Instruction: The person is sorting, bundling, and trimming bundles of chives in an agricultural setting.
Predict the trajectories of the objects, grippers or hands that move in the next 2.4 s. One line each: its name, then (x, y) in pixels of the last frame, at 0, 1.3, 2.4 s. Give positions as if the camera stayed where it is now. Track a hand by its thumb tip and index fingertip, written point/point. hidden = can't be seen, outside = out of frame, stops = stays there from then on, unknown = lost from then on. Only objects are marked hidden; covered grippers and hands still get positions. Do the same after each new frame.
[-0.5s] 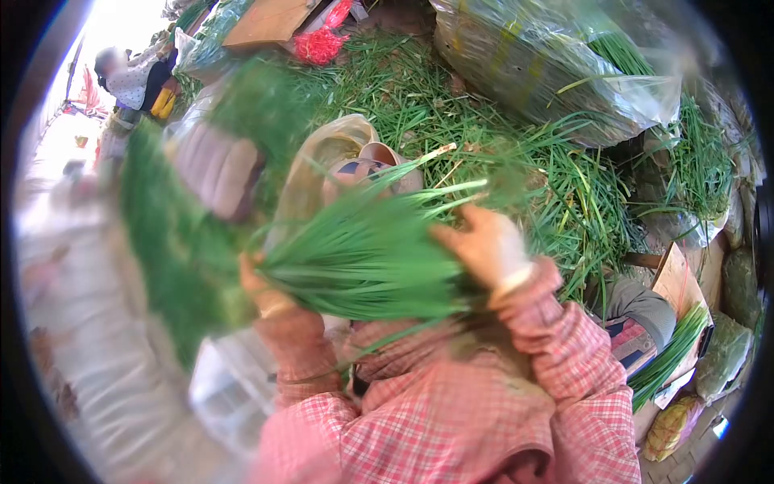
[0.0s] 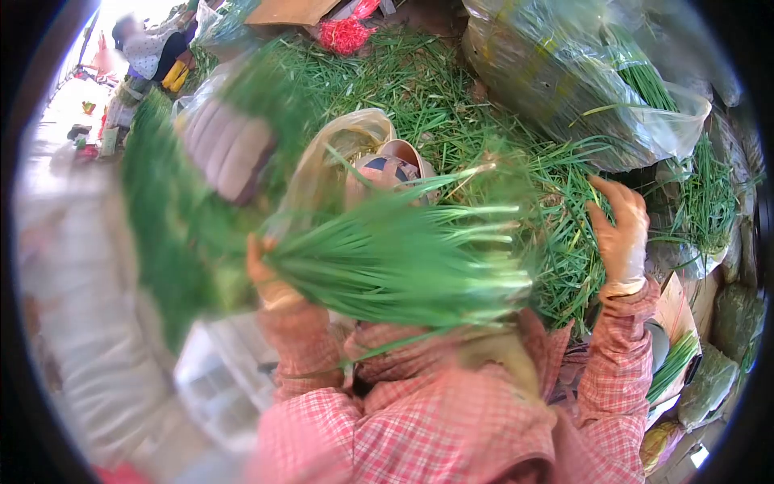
bunch of green chives: (389, 260) (407, 261) (412, 250)
left hand: (253, 235)/(275, 236) (273, 237)/(295, 241) (283, 270)/(302, 261)
right hand: (596, 191)/(600, 186) (591, 189)/(594, 168) (568, 327)/(575, 323)

